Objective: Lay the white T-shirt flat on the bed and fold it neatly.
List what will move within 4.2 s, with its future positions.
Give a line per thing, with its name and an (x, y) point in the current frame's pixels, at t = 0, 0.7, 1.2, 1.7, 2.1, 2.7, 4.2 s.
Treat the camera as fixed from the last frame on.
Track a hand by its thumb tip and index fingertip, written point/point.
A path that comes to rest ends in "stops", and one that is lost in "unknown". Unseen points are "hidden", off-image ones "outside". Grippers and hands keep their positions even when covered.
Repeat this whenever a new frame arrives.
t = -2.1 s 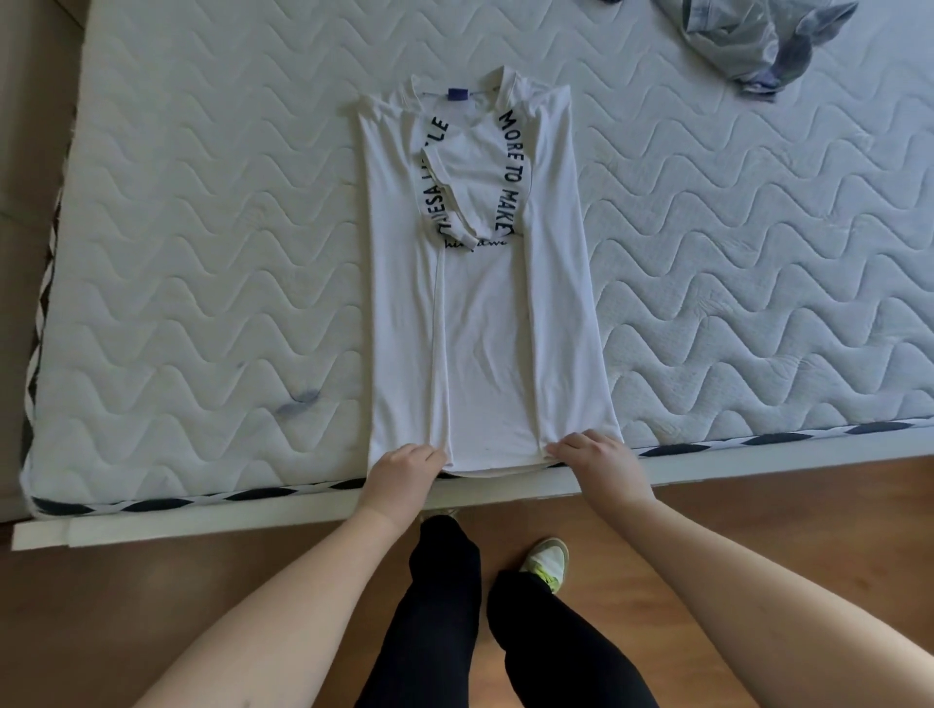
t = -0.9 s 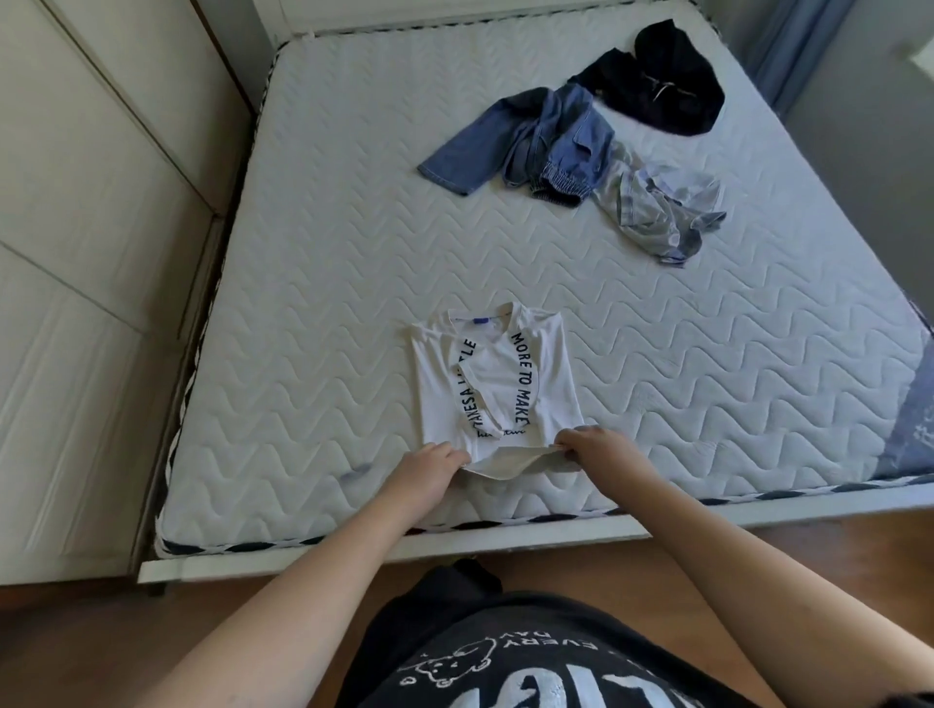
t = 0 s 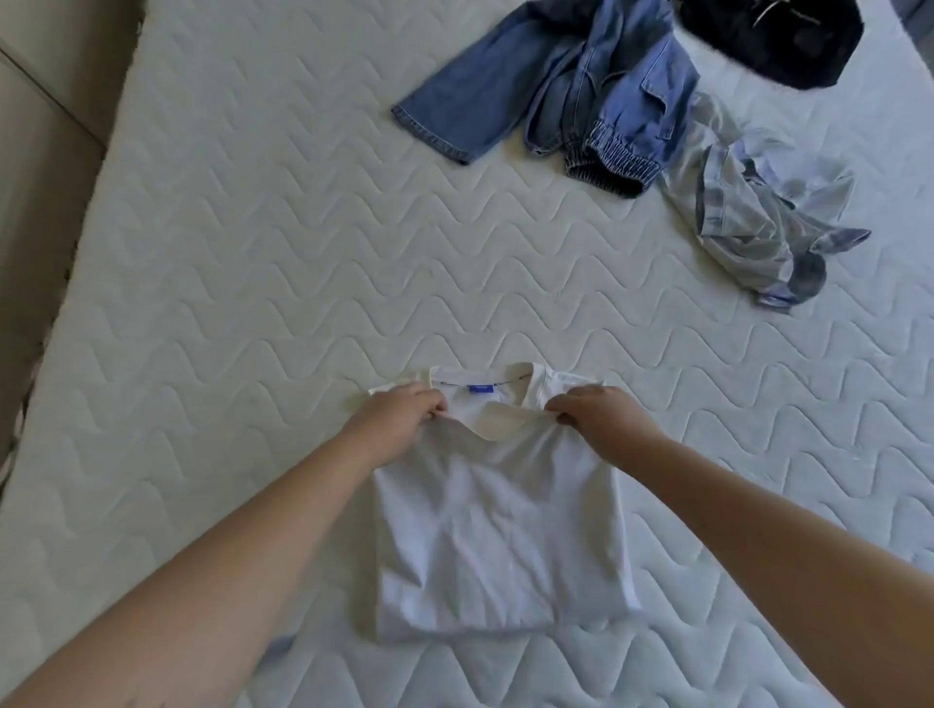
white T-shirt with black lettering: (499, 504) (499, 487) (497, 485) (494, 480) (496, 480) (506, 485) (513, 490)
left hand: (426, 414)/(442, 413) (424, 374)/(416, 360) (391, 397)/(372, 389) (386, 457)/(383, 459) (396, 438)/(384, 434) (516, 384)/(515, 374) (544, 373)/(543, 364)
right hand: (558, 410)/(543, 405) (536, 374)/(542, 351) (587, 400)/(598, 390) (581, 433)/(590, 439) (589, 411)/(588, 400) (593, 406)/(576, 390) (564, 404)/(556, 387)

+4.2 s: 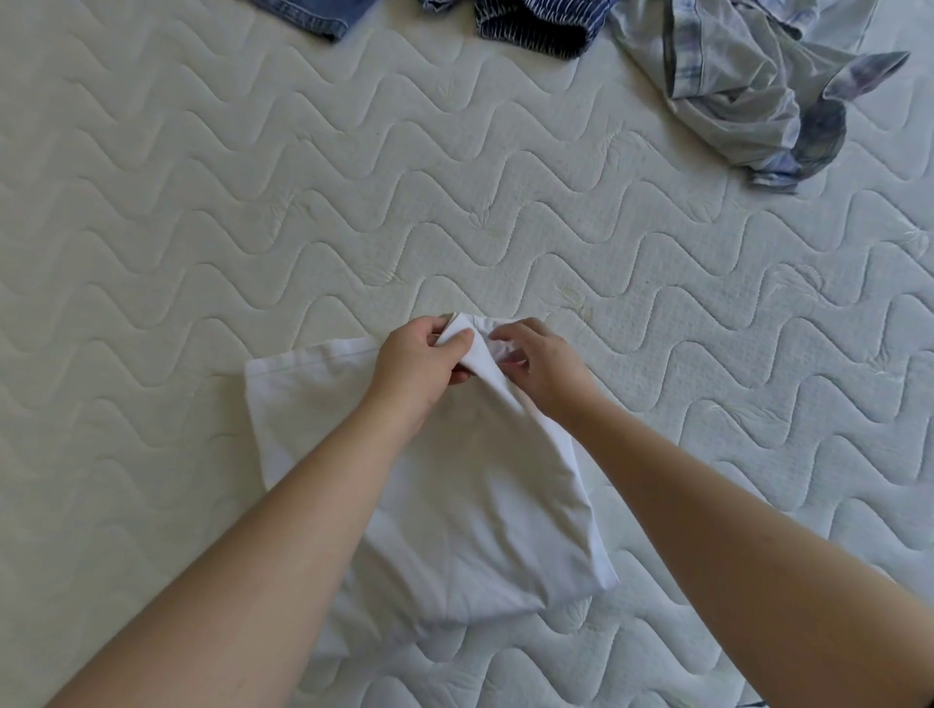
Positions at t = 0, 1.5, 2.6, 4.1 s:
white T-shirt with black lettering: (445, 489) (432, 479) (430, 481) (390, 377)
left hand: (465, 331)/(464, 319) (314, 373)/(298, 344) (289, 391)/(274, 388) (307, 557)/(308, 533)
right hand: (504, 364)/(492, 343) (525, 315)/(533, 318) (490, 342)/(495, 320) (530, 482)/(508, 454)

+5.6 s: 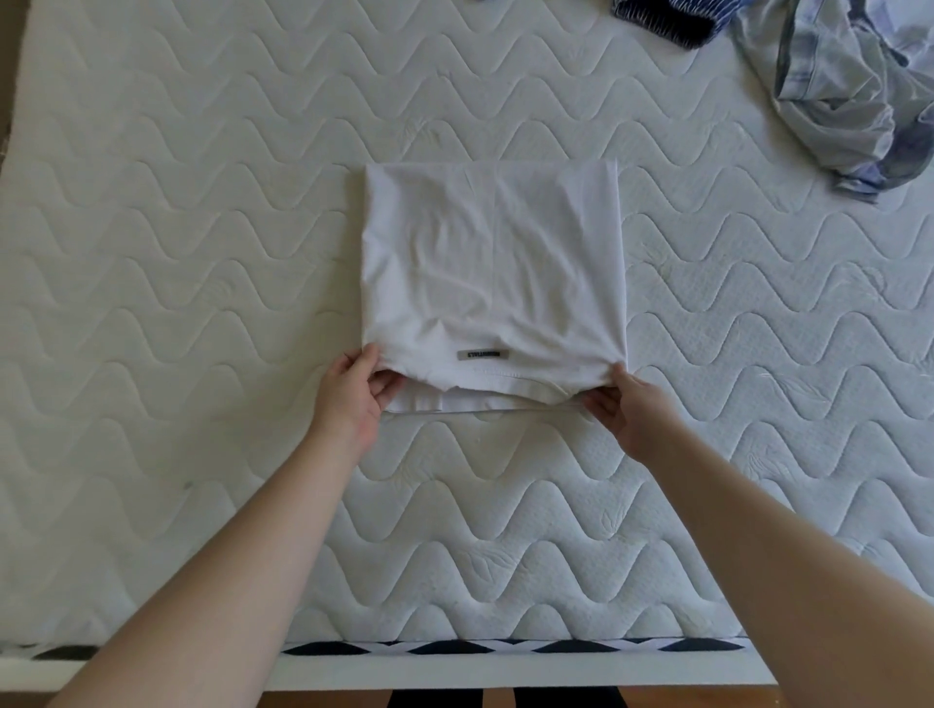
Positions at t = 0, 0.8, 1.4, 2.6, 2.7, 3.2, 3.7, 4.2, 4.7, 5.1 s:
white T-shirt with black lettering: (493, 285) (497, 286) (496, 285) (501, 346) (498, 352) (462, 439) (387, 620) (207, 661) (13, 365) (45, 159)
left hand: (375, 347)/(377, 350) (403, 391)/(407, 406) (391, 363)/(379, 366) (387, 440)/(386, 430) (369, 429)/(370, 419) (127, 453)/(138, 463) outside outside outside outside
right hand: (613, 362)/(595, 370) (578, 388)/(573, 409) (603, 358)/(621, 364) (622, 425)/(622, 426) (634, 414)/(633, 420) (761, 473)/(740, 478) outside outside outside (47, 101)/(45, 86)

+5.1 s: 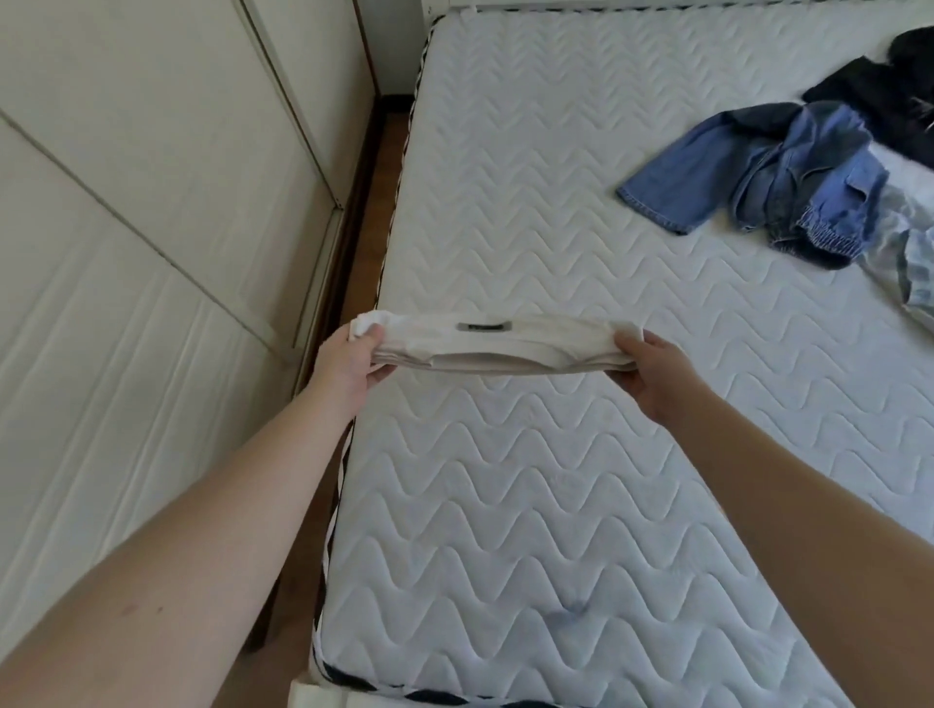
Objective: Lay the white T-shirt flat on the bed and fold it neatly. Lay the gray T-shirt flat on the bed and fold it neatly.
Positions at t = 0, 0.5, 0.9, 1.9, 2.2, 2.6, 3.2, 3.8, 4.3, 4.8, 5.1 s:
white T-shirt with black lettering: (499, 342) (493, 419) (491, 429) (493, 422) stops
left hand: (379, 327)/(379, 320) (406, 482)/(404, 482) (405, 497)/(393, 496) (452, 560)/(448, 498) (495, 635)/(480, 537) outside/(716, 552) outside outside unknown
right hand: (616, 338)/(611, 330) (576, 480)/(573, 481) (580, 503)/(591, 515) (590, 570)/(598, 512) (623, 624)/(630, 539) outside/(931, 621) outside outside unknown

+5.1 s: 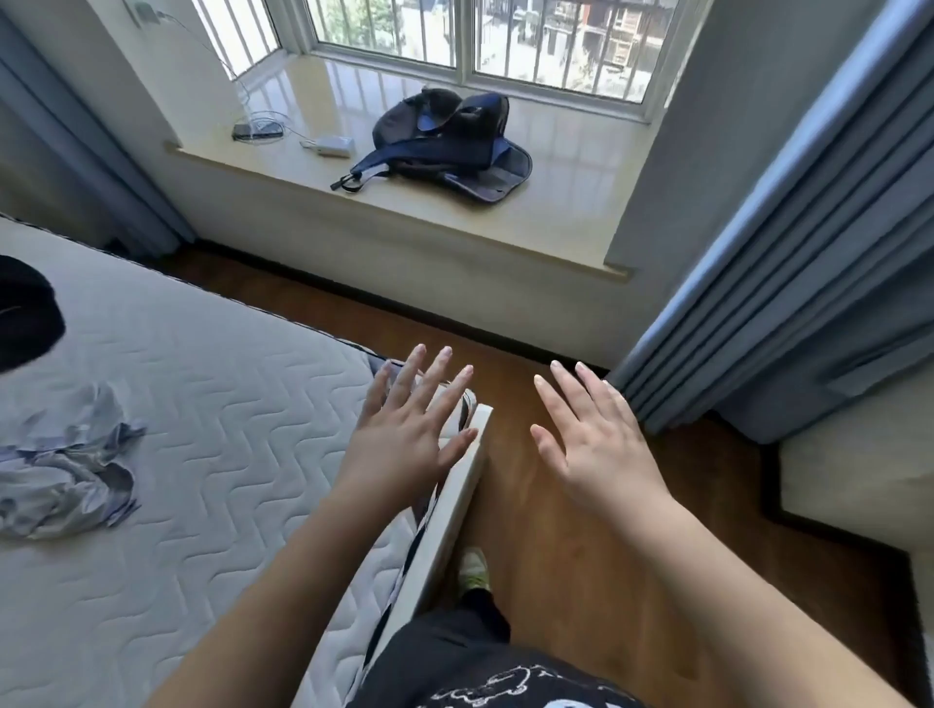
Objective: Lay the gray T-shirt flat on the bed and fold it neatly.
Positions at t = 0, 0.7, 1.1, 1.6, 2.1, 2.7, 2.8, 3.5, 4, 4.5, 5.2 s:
gray T-shirt with plaid collar: (61, 470) (61, 470) (61, 470) (61, 470) (61, 470) (61, 470) (61, 470) (61, 470) (61, 470) (53, 465) outside
left hand: (473, 420)/(468, 357) (469, 219)/(457, 198) (465, 161)/(445, 157) (353, 151)/(326, 151) (246, 164)/(212, 160) (154, 184)/(115, 200) (140, 214)/(103, 234) (91, 347)/(48, 366) (128, 427)/(91, 452) (142, 464)/(137, 471) (71, 356)/(43, 376)
right hand: (534, 424)/(540, 374) (501, 228)/(497, 199) (502, 153)/(488, 134) (394, 135)/(375, 121) (279, 136)/(255, 126) (153, 168)/(115, 168) (136, 189)/(96, 192) (58, 314)/(16, 332) (111, 412)/(76, 432) (126, 435)/(112, 448) (49, 353)/(54, 352)

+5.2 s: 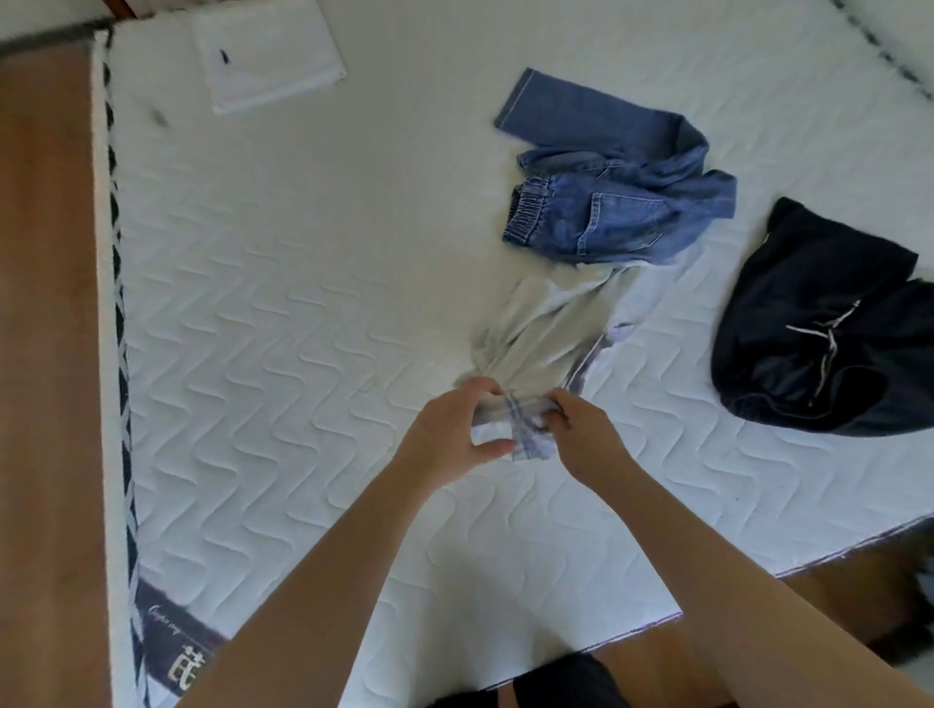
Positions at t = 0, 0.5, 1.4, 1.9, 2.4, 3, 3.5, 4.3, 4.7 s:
gray T-shirt with plaid collar: (552, 343) (535, 558) (444, 627) outside outside outside outside outside outside
left hand: (507, 437)/(497, 396) (362, 530)/(378, 495) (152, 583)/(186, 622) outside outside outside unknown
right hand: (551, 413)/(540, 420) (530, 554)/(499, 519) (454, 599)/(502, 617) (428, 635)/(408, 645) outside outside outside unknown

